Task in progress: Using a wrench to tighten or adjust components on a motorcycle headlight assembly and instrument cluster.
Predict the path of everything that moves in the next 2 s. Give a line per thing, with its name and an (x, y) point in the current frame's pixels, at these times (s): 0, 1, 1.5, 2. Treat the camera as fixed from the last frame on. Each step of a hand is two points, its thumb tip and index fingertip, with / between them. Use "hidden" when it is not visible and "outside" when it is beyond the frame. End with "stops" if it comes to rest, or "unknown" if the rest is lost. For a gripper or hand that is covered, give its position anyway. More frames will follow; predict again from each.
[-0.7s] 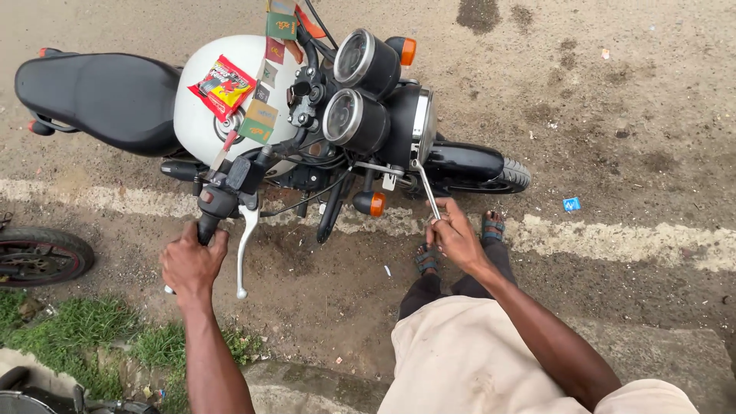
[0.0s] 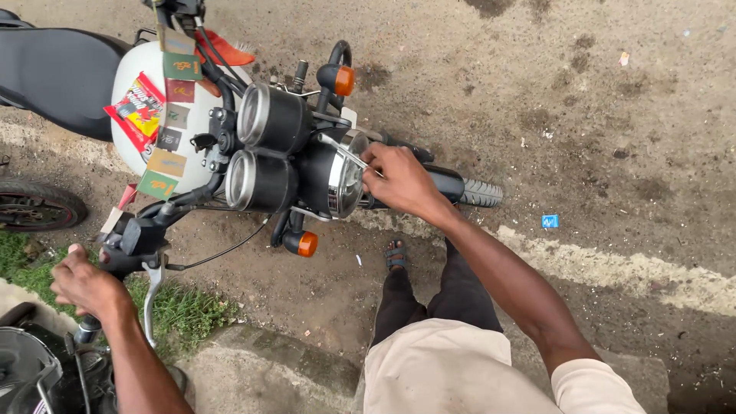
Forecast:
silver wrench: (352, 158) (326, 169) (321, 193) (324, 187)
motorcycle handlebar with gauges and headlight: (258, 149) (275, 144) stops
left hand: (83, 257)/(93, 258) (313, 180)/(248, 104) (317, 186)/(254, 110) (317, 185)/(256, 111)
right hand: (368, 172)/(367, 163) (340, 194)/(340, 191) (328, 220)/(320, 221) (334, 213)/(320, 207)

